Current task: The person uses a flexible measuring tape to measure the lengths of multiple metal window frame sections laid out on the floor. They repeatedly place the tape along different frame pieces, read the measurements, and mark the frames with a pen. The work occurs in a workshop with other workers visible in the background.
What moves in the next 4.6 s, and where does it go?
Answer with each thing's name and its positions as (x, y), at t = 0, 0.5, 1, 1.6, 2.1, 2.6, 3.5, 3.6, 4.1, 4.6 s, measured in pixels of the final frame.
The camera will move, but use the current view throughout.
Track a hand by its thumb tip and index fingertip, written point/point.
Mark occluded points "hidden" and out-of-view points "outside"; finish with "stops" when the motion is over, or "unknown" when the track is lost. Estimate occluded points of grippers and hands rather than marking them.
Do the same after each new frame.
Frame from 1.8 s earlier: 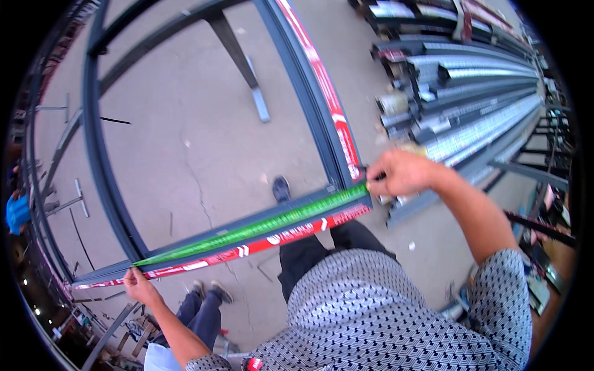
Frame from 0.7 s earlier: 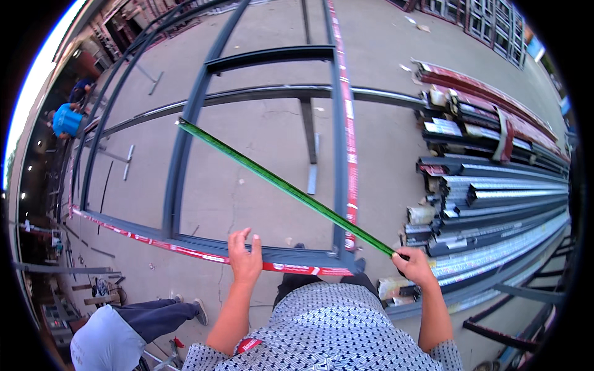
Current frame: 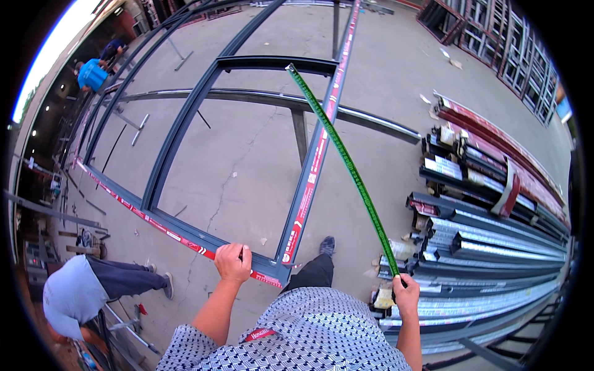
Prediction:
green tape measure: (355, 173) (335, 118) (330, 89) (321, 77) (291, 65) (283, 68) (306, 66) (308, 67) stops
left hand: (246, 248)/(244, 253) (247, 255)/(246, 258) (248, 233)/(248, 237) (301, 97)/(301, 103) (285, 61)/(292, 68) (278, 66)/(285, 70) (271, 65)/(275, 68) (271, 64)/(275, 67) (306, 73)/(308, 77) (342, 83)/(341, 73)
right hand: (397, 277)/(394, 280) (422, 195)/(422, 197) (418, 141)/(417, 142) (396, 103)/(398, 104) (362, 82)/(365, 83) (359, 79)/(360, 78) (352, 73)/(354, 76) stops

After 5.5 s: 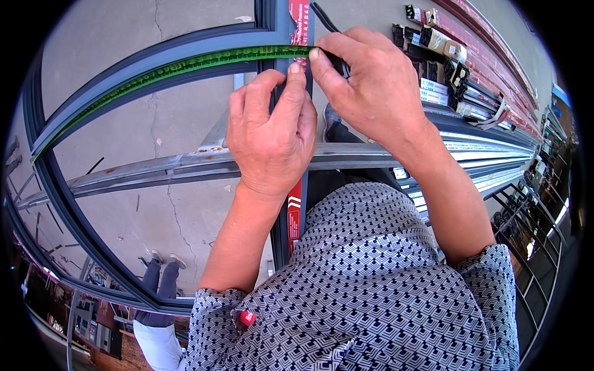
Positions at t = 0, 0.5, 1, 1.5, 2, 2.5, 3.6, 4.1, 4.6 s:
green tape measure: (186, 64) (139, 72) outside (423, 14) (434, 14) outside hidden hidden hidden
left hand: (296, 96)/(302, 68) (304, 101)/(303, 67) (292, 95)/(278, 73) (247, 91)/(230, 75) (247, 96)/(230, 84) (240, 114)/(234, 114) (227, 26)/(208, 49) unknown
right hand: (321, 59)/(325, 52) (341, 62)/(341, 56) (418, 75)/(414, 72) (479, 116)/(474, 112) (484, 119)/(481, 118) (486, 52)/(483, 53) unknown

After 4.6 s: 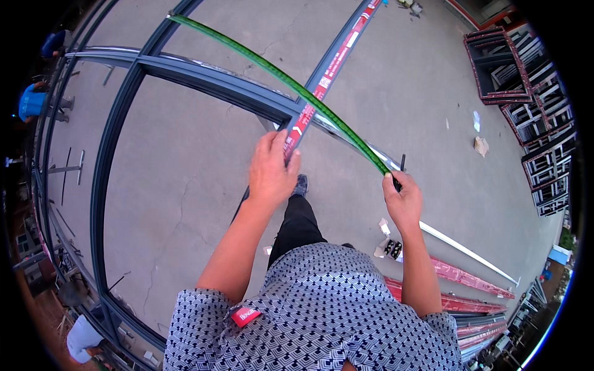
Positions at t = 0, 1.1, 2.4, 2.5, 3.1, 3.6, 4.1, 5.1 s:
green tape measure: (297, 87) (230, 81) (249, 82) (251, 83) (254, 83) (246, 81) (257, 74) (316, 51)
left hand: (295, 154)/(282, 133) (312, 147)/(301, 120) (310, 149)/(301, 119) (309, 149)/(302, 116) (306, 148)/(306, 115) (303, 149)/(304, 116) (270, 149)/(270, 122) (178, 128)/(168, 118)
right hand: (390, 177)/(392, 177) (333, 121)/(336, 120) (324, 117)/(329, 119) (324, 117)/(328, 119) (323, 117)/(328, 120) (321, 118)/(326, 120) (339, 131)/(343, 132) (398, 141)/(400, 142)

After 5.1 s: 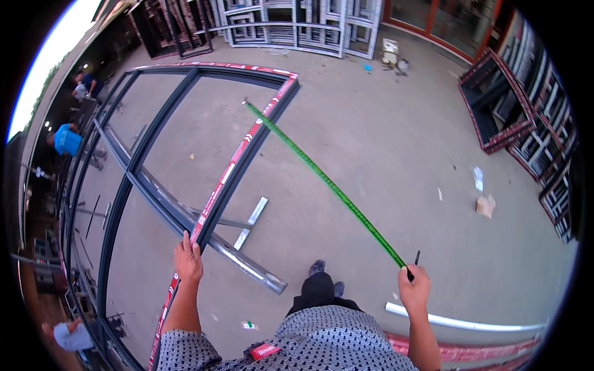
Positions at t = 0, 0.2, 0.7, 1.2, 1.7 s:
green tape measure: (334, 188) (324, 160) (294, 112) (273, 92) (269, 83)
left hand: (197, 245)/(186, 231) (199, 247)/(187, 235) (203, 245)/(188, 243) (230, 173)/(221, 174) (250, 81)/(257, 88)
right hand: (405, 270)/(406, 268) (407, 230)/(408, 229) (385, 147)/(387, 148) (359, 101)/(361, 102) (339, 98)/(342, 100)

